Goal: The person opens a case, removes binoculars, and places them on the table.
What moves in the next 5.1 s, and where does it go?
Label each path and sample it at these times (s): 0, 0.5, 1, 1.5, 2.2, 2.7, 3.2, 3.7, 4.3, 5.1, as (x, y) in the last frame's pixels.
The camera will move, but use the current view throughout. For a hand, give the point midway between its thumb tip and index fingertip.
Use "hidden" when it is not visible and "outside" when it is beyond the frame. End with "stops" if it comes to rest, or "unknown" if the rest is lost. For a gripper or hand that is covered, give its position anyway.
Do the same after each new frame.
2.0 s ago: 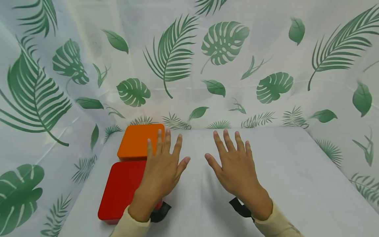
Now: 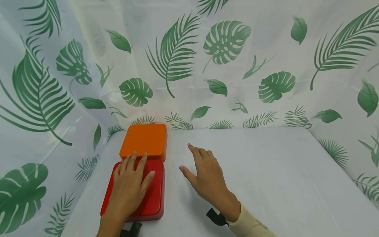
left hand: (157, 164) (145, 167) (137, 170) (130, 173) (122, 175) (122, 177) (122, 178) stops
right hand: (190, 156) (179, 164) (174, 167) (170, 171) (166, 175) stops

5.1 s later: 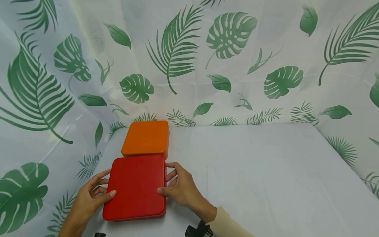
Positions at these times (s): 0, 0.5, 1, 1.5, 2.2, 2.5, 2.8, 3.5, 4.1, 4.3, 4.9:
red square case lid: (136, 186) (140, 185) (149, 184) (159, 183) (177, 182) (183, 182) (188, 182) (201, 182) (210, 185) (213, 186) (217, 189)
left hand: (121, 177) (124, 176) (133, 175) (142, 174) (160, 172) (166, 173) (171, 172) (185, 173) (193, 175) (196, 175) (201, 179)
right hand: (168, 176) (173, 175) (181, 174) (190, 174) (209, 175) (215, 176) (220, 175) (233, 177) (241, 178) (243, 180) (246, 183)

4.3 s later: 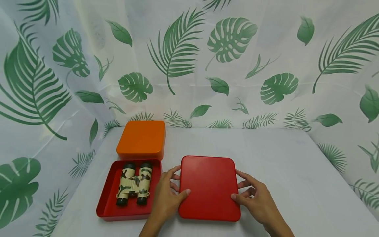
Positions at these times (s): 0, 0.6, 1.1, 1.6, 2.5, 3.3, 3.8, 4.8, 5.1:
left hand: (192, 176) (196, 180) (196, 180) (196, 181) (198, 183) (203, 179) (190, 179) (153, 175) (146, 175)
right hand: (239, 182) (241, 185) (240, 188) (240, 191) (240, 189) (229, 180) (210, 179) (178, 182) (171, 180)

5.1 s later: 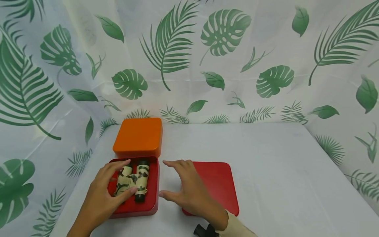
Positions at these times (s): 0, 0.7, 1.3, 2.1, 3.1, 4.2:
left hand: (142, 172) (132, 173) (129, 175) (129, 177) (131, 180) (130, 183)
right hand: (168, 177) (159, 173) (153, 174) (145, 177) (146, 178) (147, 179)

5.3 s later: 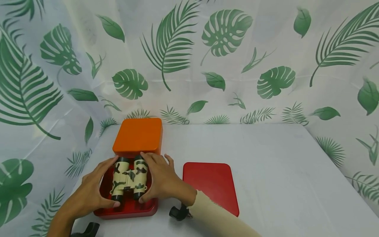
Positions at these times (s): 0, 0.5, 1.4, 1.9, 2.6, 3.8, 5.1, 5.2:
camouflage binoculars: (130, 178) (137, 175) (156, 175) (168, 175) (187, 176) (211, 177) (236, 183) (237, 183)
left hand: (127, 179) (134, 176) (152, 175) (166, 175) (184, 174) (208, 174) (233, 179) (235, 179)
right hand: (146, 174) (153, 173) (173, 172) (186, 174) (205, 175) (230, 177) (255, 183) (257, 183)

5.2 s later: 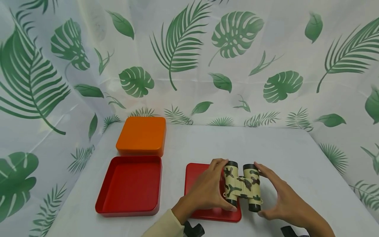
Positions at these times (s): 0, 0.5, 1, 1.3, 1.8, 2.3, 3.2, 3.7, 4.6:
camouflage binoculars: (242, 186) (253, 188) (261, 191) (266, 192) stops
left hand: (240, 182) (250, 185) (259, 187) (263, 187) (268, 187) (268, 188) (267, 187) (259, 180) (231, 164)
right hand: (262, 187) (272, 190) (280, 193) (284, 194) (289, 193) (288, 194) (286, 192) (271, 180) (244, 161)

